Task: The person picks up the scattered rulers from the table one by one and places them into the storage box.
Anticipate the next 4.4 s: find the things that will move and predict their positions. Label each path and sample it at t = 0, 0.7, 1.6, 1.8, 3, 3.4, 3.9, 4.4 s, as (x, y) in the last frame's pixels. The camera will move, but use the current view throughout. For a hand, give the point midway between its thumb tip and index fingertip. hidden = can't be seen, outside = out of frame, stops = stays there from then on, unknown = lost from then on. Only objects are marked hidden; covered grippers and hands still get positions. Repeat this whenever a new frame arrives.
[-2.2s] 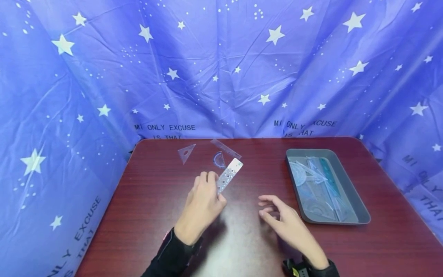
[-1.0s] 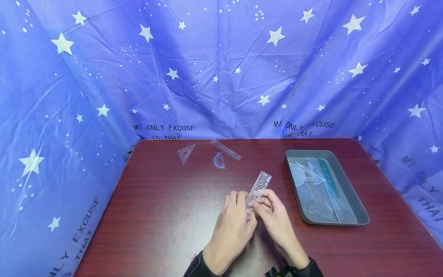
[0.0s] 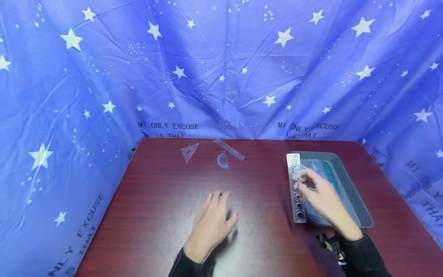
clear patterned stencil ruler: (296, 188) (320, 168) (318, 177) stops
left hand: (237, 203) (233, 204) (233, 205) (233, 205) (229, 200) (218, 182) (199, 153) (195, 148)
right hand: (298, 181) (321, 160) (319, 172) (322, 172) (283, 178) (277, 199) (272, 217) (269, 219)

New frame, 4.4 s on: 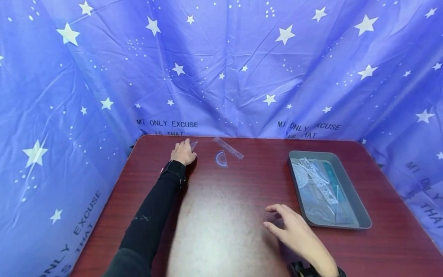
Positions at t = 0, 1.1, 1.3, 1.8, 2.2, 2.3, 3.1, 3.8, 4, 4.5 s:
clear triangular set square: (190, 147) (191, 156) (194, 155) (222, 160) (251, 175) (256, 178) (270, 195) (284, 199) (299, 193) (325, 175)
left hand: (194, 147) (193, 157) (196, 157) (221, 165) (251, 179) (255, 181) (270, 197) (268, 191) (255, 184) (230, 181)
right hand: (268, 219) (268, 220) (267, 220) (266, 217) (267, 207) (267, 204) (271, 199) (294, 191) (308, 184) (328, 171)

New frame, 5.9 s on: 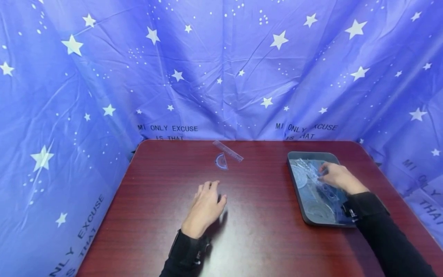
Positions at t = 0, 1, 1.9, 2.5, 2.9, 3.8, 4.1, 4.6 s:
small clear protractor: (221, 162) (221, 162) hidden hidden (221, 161) (219, 162) (227, 164) (241, 176)
left hand: (225, 189) (226, 178) (226, 158) (223, 159) (224, 166) (224, 165) (231, 167) (244, 179)
right hand: (324, 177) (271, 202) (271, 219) (271, 221) (270, 223) (267, 222) (266, 217) (264, 208)

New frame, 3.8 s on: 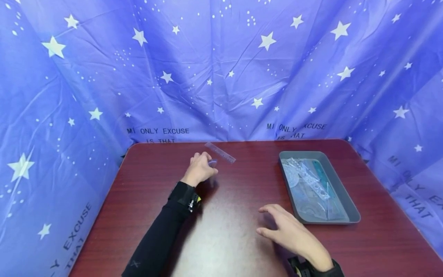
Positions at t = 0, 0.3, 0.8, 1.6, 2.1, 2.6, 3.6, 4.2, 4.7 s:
small clear protractor: (211, 164) (219, 166) (232, 177) (252, 196) (260, 198) (279, 194) (308, 166) (311, 165) (312, 165)
left hand: (217, 167) (223, 169) (236, 180) (256, 198) (262, 204) (256, 202) (245, 208) (243, 211) (241, 211)
right hand: (260, 223) (259, 218) (257, 209) (259, 199) (263, 201) (280, 187) (311, 164) (315, 165) (315, 164)

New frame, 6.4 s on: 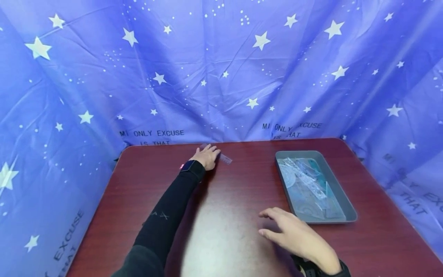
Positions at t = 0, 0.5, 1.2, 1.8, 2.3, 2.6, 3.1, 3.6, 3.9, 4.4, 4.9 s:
plain clear straight ruler: (218, 155) (219, 160) (221, 173) (234, 181) (249, 194) (253, 198) (260, 204) (262, 205) (270, 200) (297, 176) (303, 178)
left hand: (219, 156) (220, 162) (222, 177) (232, 186) (246, 199) (252, 206) (259, 214) (262, 215) (262, 221) (247, 230) (241, 225)
right hand: (261, 226) (262, 228) (264, 232) (263, 221) (260, 204) (259, 203) (259, 206) (263, 204) (271, 195) (297, 171) (304, 173)

